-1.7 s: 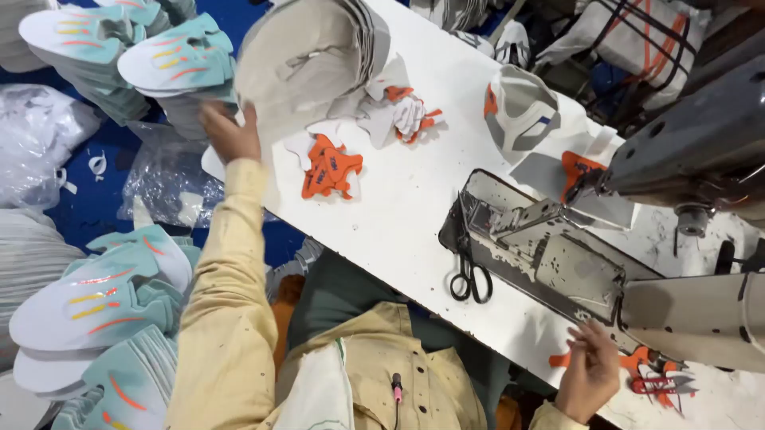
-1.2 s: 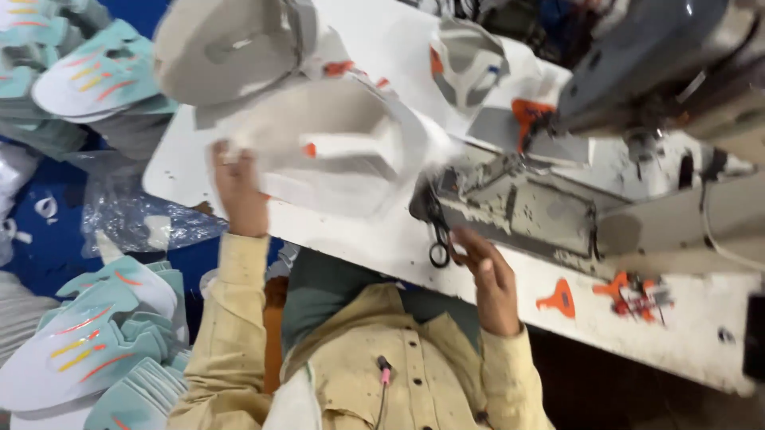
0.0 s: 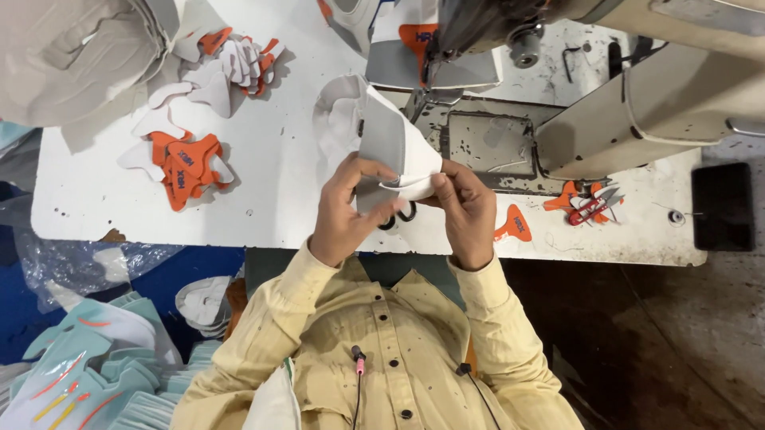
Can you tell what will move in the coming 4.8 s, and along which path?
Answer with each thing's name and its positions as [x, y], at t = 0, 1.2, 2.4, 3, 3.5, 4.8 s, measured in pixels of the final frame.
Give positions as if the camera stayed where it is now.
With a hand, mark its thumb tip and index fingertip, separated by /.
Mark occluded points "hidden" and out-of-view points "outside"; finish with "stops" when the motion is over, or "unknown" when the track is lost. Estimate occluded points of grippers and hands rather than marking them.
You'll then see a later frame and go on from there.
grey and white shoe upper: [382, 143] [374, 144] [380, 148] [373, 136] [372, 135] [365, 170]
orange HRX heel patch: hidden hidden [195, 157] [346, 190] [384, 170] [359, 200]
left hand: [402, 201]/[388, 176] [387, 182]/[364, 189] [203, 164]/[171, 162] [340, 190]/[345, 174] [379, 170]/[381, 149] [355, 196]/[341, 167]
right hand: [437, 176]/[427, 163] [431, 180]/[416, 169] [412, 178]/[418, 170] [410, 170]/[412, 159] [412, 170]/[413, 160] [422, 207]/[412, 181]

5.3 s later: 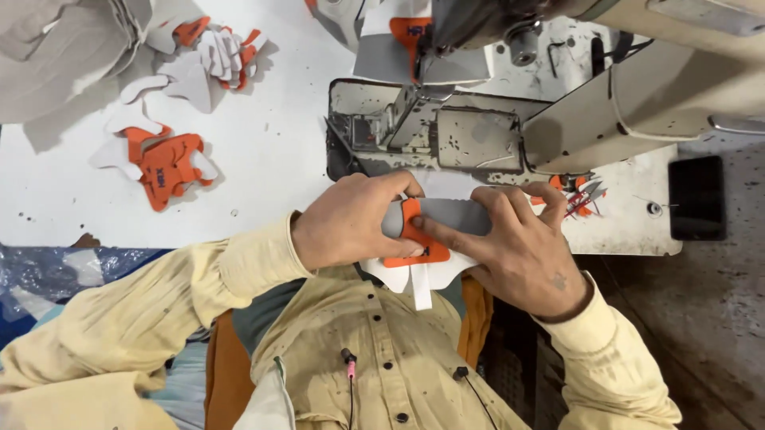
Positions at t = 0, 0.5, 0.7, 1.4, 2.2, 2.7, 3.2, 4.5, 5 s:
grey and white shoe upper: [436, 227] [426, 131] [424, 126] [426, 117] [420, 105] [416, 98] [406, 93] [405, 107] [403, 101]
orange HRX heel patch: [414, 239] [413, 134] [414, 129] [412, 117] [409, 90] [406, 74] [397, 79] [398, 103] [396, 93]
left hand: [419, 255]/[415, 200] [417, 144]/[403, 89] [416, 141]/[401, 89] [401, 122]/[395, 67] [402, 57]/[457, 36] [404, 75]/[439, 26] [393, 86]/[383, 37] [408, 113]/[373, 99] [399, 109]/[367, 95]
right hand: [472, 260]/[418, 225] [461, 167]/[431, 120] [466, 158]/[431, 112] [457, 156]/[441, 122] [426, 157]/[428, 103] [449, 135]/[436, 96] [472, 126]/[441, 91] [421, 56]/[421, 38] [396, 206]/[392, 187]

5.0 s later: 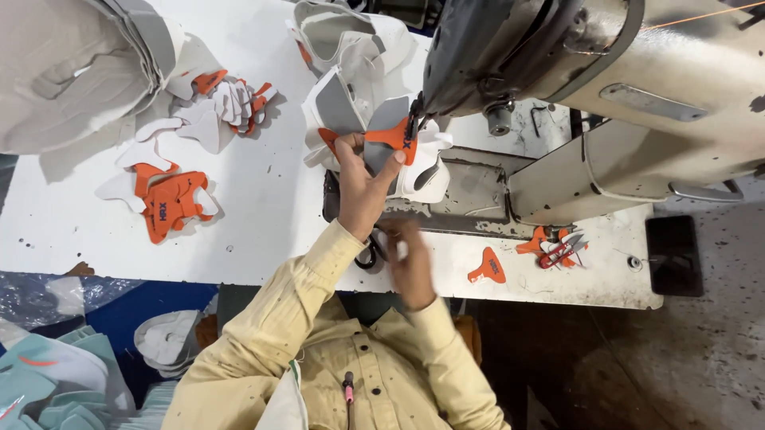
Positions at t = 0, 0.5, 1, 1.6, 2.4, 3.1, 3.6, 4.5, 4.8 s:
black scissors: [368, 251] [363, 243] [368, 204] [375, 251] stops
grey and white shoe upper with orange patch: [335, 116] [347, 126] [333, 140] [358, 70] stops
grey and white shoe upper: [403, 146] [408, 160] [408, 160] [406, 154] [409, 149] [407, 148] [405, 162] [418, 165] [417, 160]
orange HRX heel patch: [397, 139] [404, 147] [404, 147] [398, 146] [403, 129] [400, 122] [396, 137] [413, 165] [418, 157]
left hand: [400, 154]/[371, 139] [347, 167]/[336, 168] [310, 160]/[293, 150] [407, 156]/[391, 139] [407, 139]/[397, 123] [403, 141]/[386, 127] [372, 153]/[373, 137] [407, 208]/[406, 173] [415, 198]/[414, 164]
right hand: [392, 242]/[389, 223] [366, 277]/[369, 264] [352, 229]/[367, 224] [412, 212]/[424, 185] [426, 198]/[418, 169] [454, 173]/[435, 146] [444, 186]/[439, 151] [459, 160]/[441, 150] [464, 148]/[440, 134]

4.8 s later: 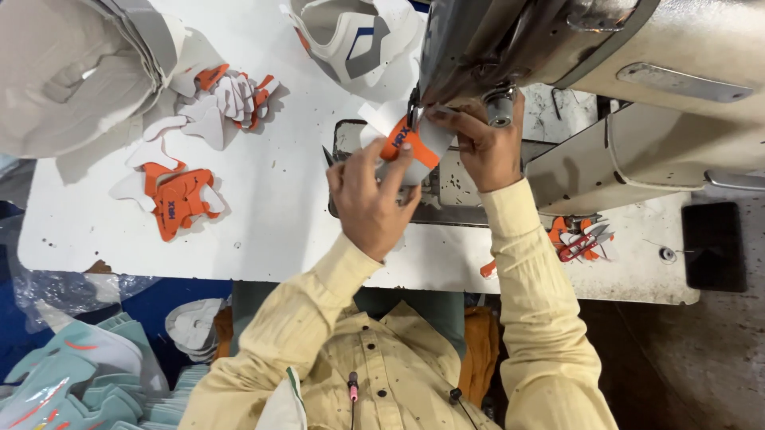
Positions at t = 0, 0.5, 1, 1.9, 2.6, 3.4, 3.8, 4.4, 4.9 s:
grey and white shoe upper: [409, 146] [416, 132] [414, 116] [412, 124] stops
grey and white shoe upper: [74, 74] [74, 74] [74, 74] [74, 74] [295, 194] [378, 184] [370, 187] stops
orange HRX heel patch: [408, 142] [404, 124] [397, 104] [409, 107] stops
left hand: [412, 186]/[408, 149] [382, 154]/[393, 126] [385, 136]/[399, 113] [45, 125]/outside [189, 214]/[162, 194] [402, 216]/[370, 174] [381, 250]/[372, 226] [375, 235]/[372, 233] [379, 231]/[363, 237]
right hand: [466, 127]/[437, 114] [461, 141]/[446, 130] [610, 176]/[653, 127] [522, 254]/[492, 253] [413, 250]/[399, 230] [436, 232]/[427, 206] [421, 223]/[413, 205] stops

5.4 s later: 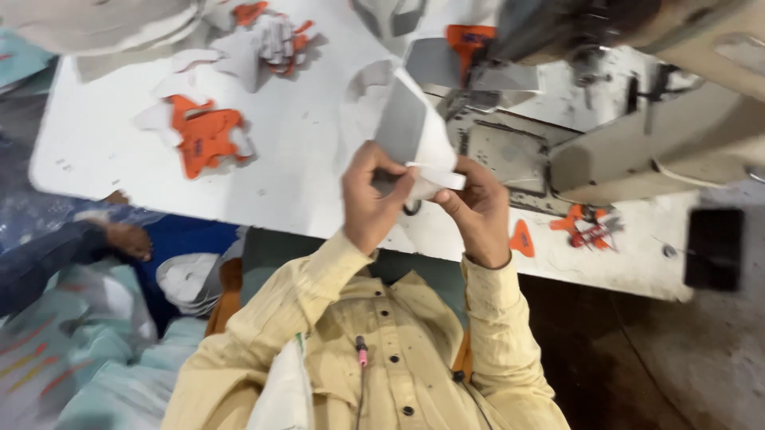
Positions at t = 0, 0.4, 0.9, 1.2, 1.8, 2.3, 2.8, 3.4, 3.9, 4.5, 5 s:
grey and white shoe upper: [404, 131] [412, 141] [410, 138] [412, 136] [414, 127] [406, 121] [406, 119] [394, 128] [456, 233] [474, 134] [471, 117]
orange HRX heel patch: hidden [210, 150] [206, 140] [176, 142] [413, 175] [418, 159] [418, 158] [399, 167] [449, 238] [478, 131] [472, 110]
left hand: [417, 169]/[398, 176] [309, 144]/[301, 133] [221, 148]/[194, 138] [184, 144]/[165, 133] [402, 173]/[411, 157] [413, 158]/[408, 146] [414, 160]/[407, 142] [400, 169]/[395, 161] [443, 251]/[446, 214] [465, 144]/[462, 92] [460, 120]/[455, 67]
right hand: [439, 191]/[443, 164] [443, 181]/[451, 167] [445, 177]/[452, 164] [448, 177]/[454, 163] [444, 168]/[451, 154] [439, 165]/[444, 150] [437, 165]/[444, 150] [421, 176]/[432, 152] [498, 266]/[460, 227] [512, 178]/[486, 121] [512, 149]/[482, 97]

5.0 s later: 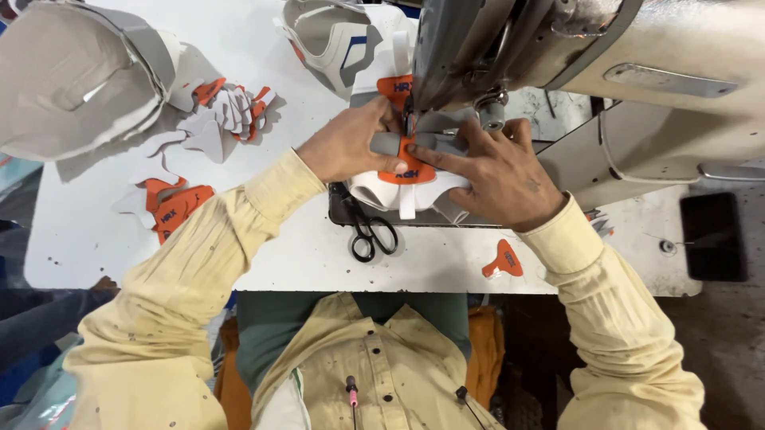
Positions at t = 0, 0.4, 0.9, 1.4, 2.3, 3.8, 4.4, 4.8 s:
black scissors: [362, 222] [362, 222] [362, 222] [362, 222] [362, 222] [362, 222] [336, 247] [347, 269]
grey and white shoe upper: [392, 86] [392, 86] [392, 86] [392, 86] [392, 86] [392, 86] [392, 86] [322, 129]
grey and white shoe upper: [418, 161] [418, 148] [422, 145] [413, 134] [397, 140] [397, 157] [396, 166] [396, 166]
orange HRX heel patch: [398, 91] [398, 91] [398, 91] [398, 91] [398, 91] [398, 91] [398, 91] [321, 143]
orange HRX heel patch: [406, 165] [403, 155] [410, 142] [402, 124] [390, 119] [391, 150] stops
left hand: [403, 170]/[392, 120] [396, 159]/[384, 109] [398, 140]/[391, 90] [391, 108]/[443, 57] [381, 125]/[381, 86] [395, 165]/[364, 157] [322, 187]/[281, 178] [312, 156]/[295, 141]
right hand: [457, 192]/[415, 150] [447, 193]/[429, 166] [459, 187]/[437, 156] [420, 185]/[419, 140] [452, 170]/[424, 141] [426, 101]/[423, 83] [364, 260]/[363, 234] [365, 273]/[372, 256]

